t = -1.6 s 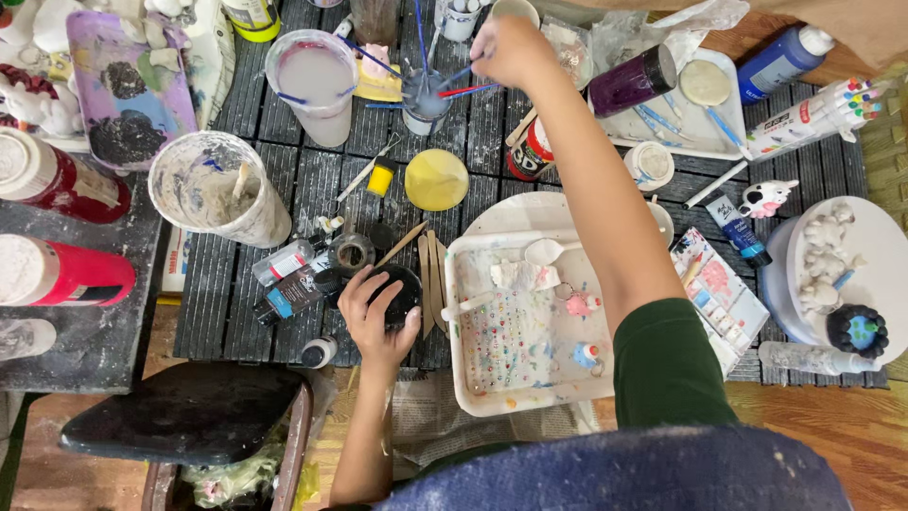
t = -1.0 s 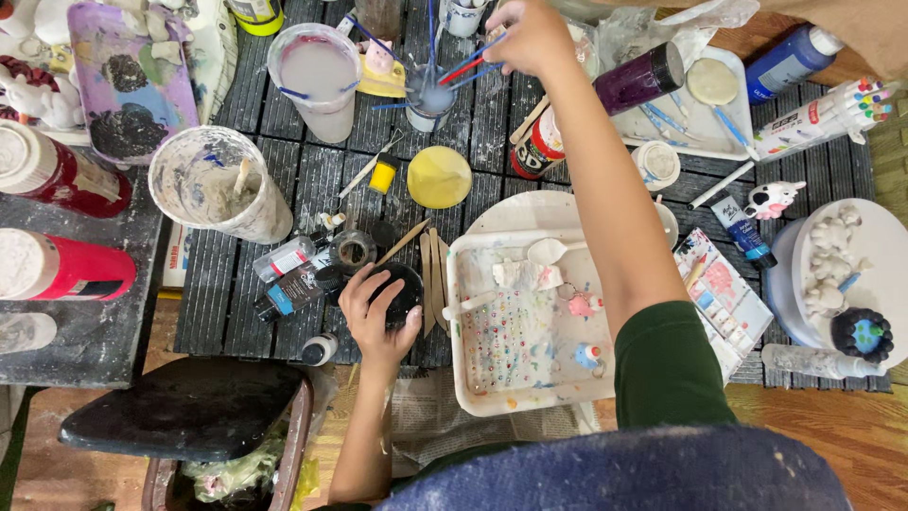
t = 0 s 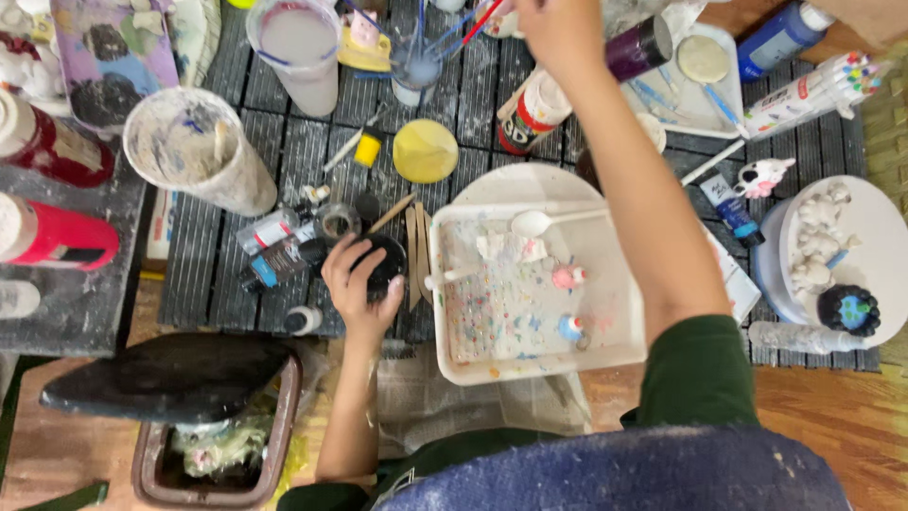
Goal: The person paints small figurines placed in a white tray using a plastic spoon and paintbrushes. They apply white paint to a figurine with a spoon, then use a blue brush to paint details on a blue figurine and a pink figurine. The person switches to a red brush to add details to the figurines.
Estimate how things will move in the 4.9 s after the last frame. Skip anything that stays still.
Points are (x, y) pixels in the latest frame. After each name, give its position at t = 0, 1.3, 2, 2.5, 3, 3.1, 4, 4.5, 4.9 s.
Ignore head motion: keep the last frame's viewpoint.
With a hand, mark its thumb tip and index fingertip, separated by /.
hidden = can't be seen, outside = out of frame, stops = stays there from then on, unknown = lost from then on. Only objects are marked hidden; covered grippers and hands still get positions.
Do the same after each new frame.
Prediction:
red paintbrush: hidden (591, 231) (809, 406) (814, 367) (805, 358) (804, 356) (663, 375) (654, 388) (653, 387)
white paint-stained plastic tray: (539, 291) (551, 304) (619, 296) (626, 298) (622, 293) (621, 294) (610, 293) (604, 285) (602, 286)
left hand: (401, 272)/(380, 252) (502, 308)/(489, 271) (574, 369)/(583, 356) (568, 376)/(578, 352) (565, 376)/(573, 350) (565, 377)/(573, 351) (578, 390)/(587, 365) (596, 407)/(601, 380) (595, 408)/(601, 381)

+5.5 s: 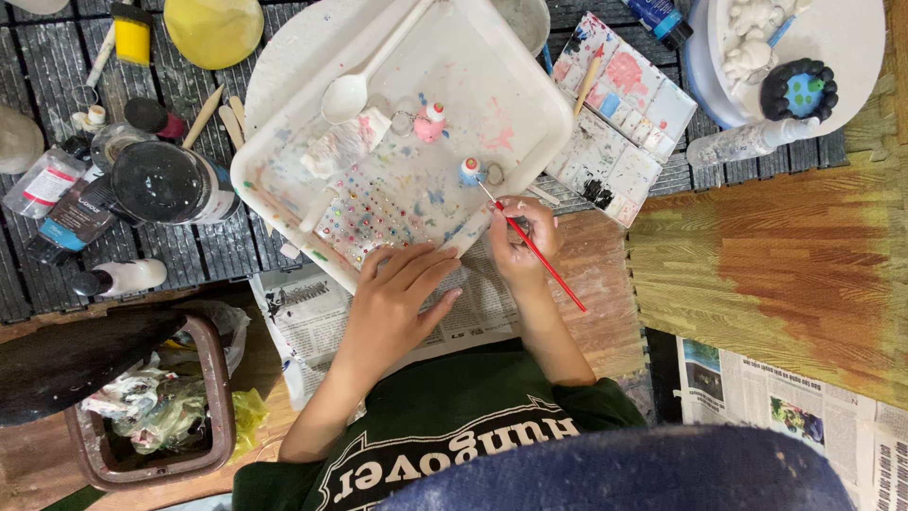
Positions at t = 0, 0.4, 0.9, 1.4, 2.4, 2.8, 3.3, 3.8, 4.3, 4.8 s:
red paintbrush: (535, 248) (534, 247) (535, 246) (536, 245) (538, 245) (538, 244) (542, 243) (572, 235) (573, 228) (574, 225)
white paint-stained plastic tray: (402, 143) (400, 142) (401, 140) (402, 142) (403, 142) (404, 142) (403, 141) (403, 142) (417, 127) (422, 123)
right hand: (497, 208)/(510, 209) (497, 209)/(509, 209) (499, 210)/(510, 208) (501, 209)/(512, 206) (501, 209)/(513, 206) (501, 208)/(513, 205) (503, 209)/(517, 206) (545, 206)/(556, 203) (541, 197)/(552, 195) (541, 195)/(551, 192)

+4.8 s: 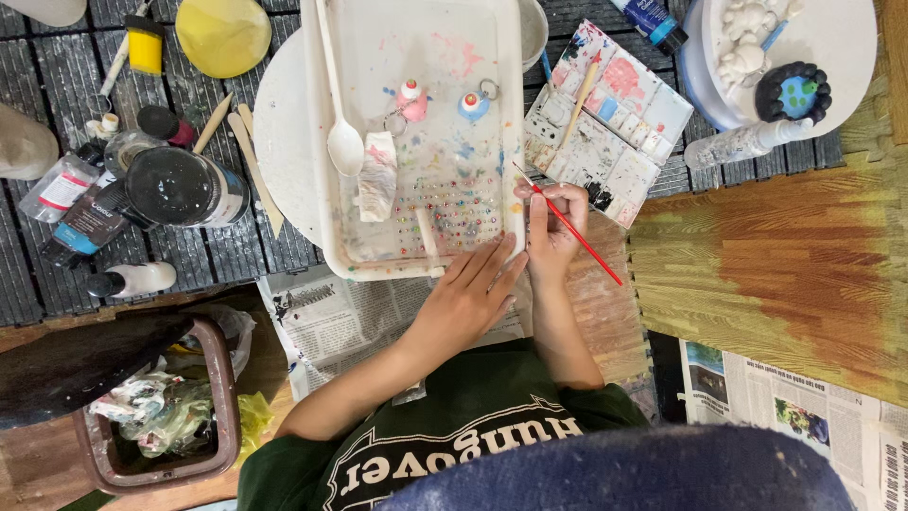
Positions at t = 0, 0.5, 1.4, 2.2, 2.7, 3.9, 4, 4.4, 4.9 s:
red paintbrush: (570, 227) (569, 233) (559, 262) (460, 212) (481, 219) (565, 238) (559, 235) (556, 235) (531, 260)
white paint-stained plastic tray: (418, 128) (419, 127) (415, 142) (407, 146) (407, 146) (413, 149) (413, 150) (408, 151) (405, 149)
left hand: (511, 299)/(521, 256) (436, 288)/(440, 274) (357, 249)/(353, 233) (359, 252)/(354, 235) (359, 254)/(353, 234) (370, 277)/(357, 275) (364, 273)/(352, 269) (214, 271)/(199, 259) (394, 279)/(411, 256)
right hand: (537, 197)/(547, 195) (535, 202)/(547, 200) (518, 217)/(519, 211) (447, 193)/(427, 150) (467, 186)/(452, 157) (553, 190)/(543, 182) (545, 192)/(544, 182) (529, 199)/(530, 187) (499, 227)/(499, 220)

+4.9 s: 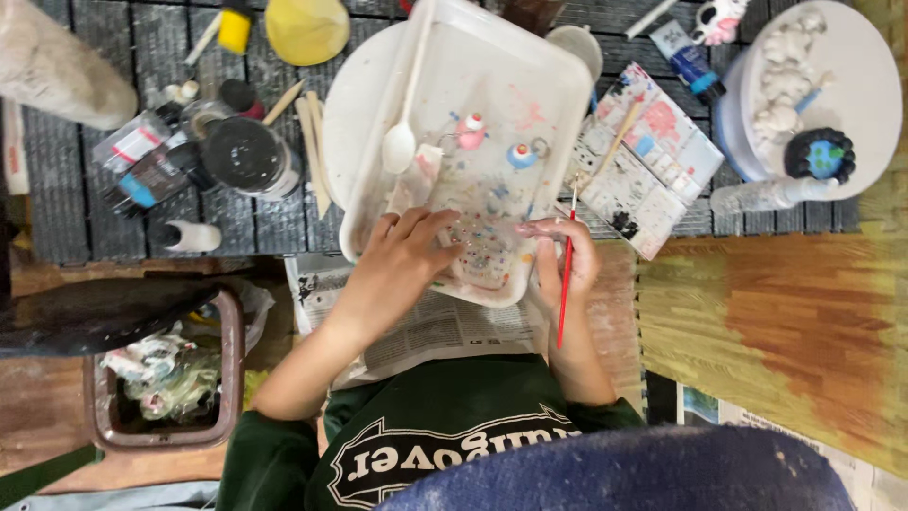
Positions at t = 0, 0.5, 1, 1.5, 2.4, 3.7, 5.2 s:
red paintbrush: (567, 273) (559, 282) (545, 291) (545, 290) (469, 181) (508, 203) (638, 222)
small white tube: hidden hidden hidden hidden (447, 242) (490, 252) (479, 285)
left hand: (438, 268)/(458, 249) (499, 274)/(507, 246) (504, 285)/(495, 269) (507, 290)/(503, 276) (458, 247)/(446, 240) (473, 257)/(481, 237) (480, 288)/(484, 270)
right hand: (540, 237)/(543, 230) (528, 248)/(545, 255) (503, 255)/(539, 273) (500, 264)/(537, 273) (479, 224)/(506, 204) (524, 235)/(531, 230) (629, 211)/(627, 195)

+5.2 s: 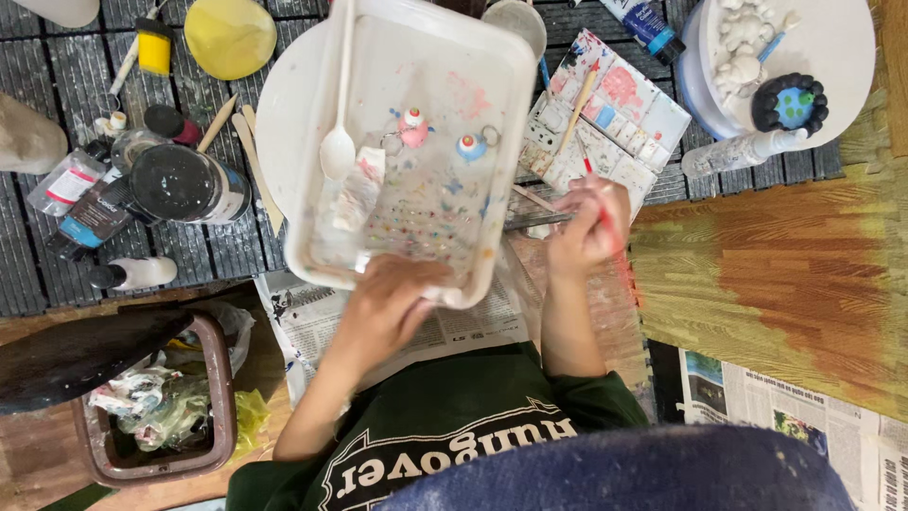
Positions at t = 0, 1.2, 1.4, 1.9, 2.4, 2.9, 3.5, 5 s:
red paintbrush: (602, 206) (524, 207) (521, 202) (518, 199) (517, 197) (527, 199) (564, 214) (730, 178)
white paint-stained plastic tray: (413, 149) (381, 161) (378, 159) (376, 158) (374, 159) (373, 158) (372, 159) (386, 159)
small white tube: (441, 295) (360, 245) (361, 247) (361, 250) (361, 250) (361, 249) (361, 252) (443, 271)
left hand: (445, 295)/(447, 277) (361, 253)/(350, 238) (361, 254)/(351, 238) (361, 258)/(351, 238) (360, 258)/(352, 239) (360, 259)/(353, 238) (362, 260)/(352, 243) (436, 281)/(439, 259)
right hand: (592, 195)/(587, 179) (490, 186)/(493, 176) (489, 183)/(490, 174) (486, 181)/(487, 170) (486, 180)/(487, 169) (494, 181)/(496, 172) (546, 211)/(558, 198) (702, 164)/(707, 161)

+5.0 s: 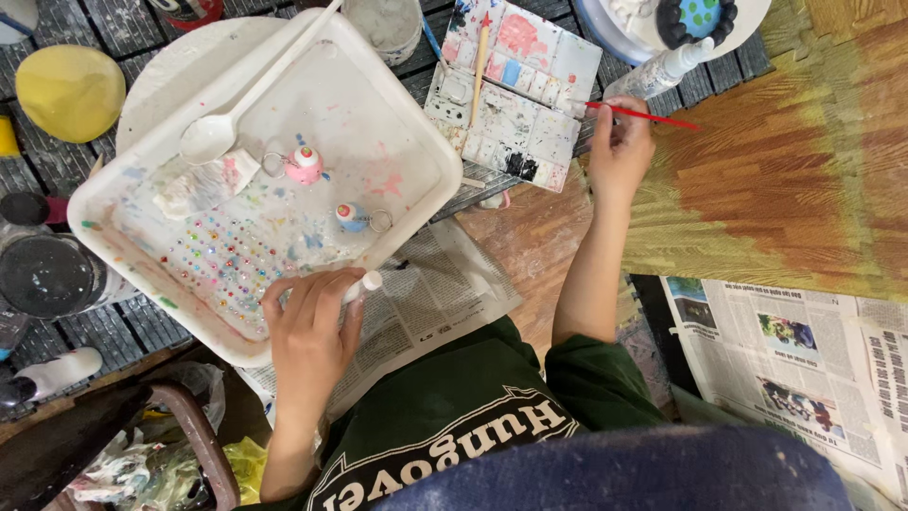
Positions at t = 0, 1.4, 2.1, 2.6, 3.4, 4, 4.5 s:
red paintbrush: (636, 114) (427, 179) (426, 165) stops
white paint-stained plastic tray: (267, 189) (282, 191) stops
small white tube: (362, 287) (270, 302) stops
left hand: (360, 298)/(350, 276) (277, 314)/(257, 302) stops
right hand: (606, 107)/(611, 103) (378, 163)/(385, 154) (368, 159)/(374, 148) stops

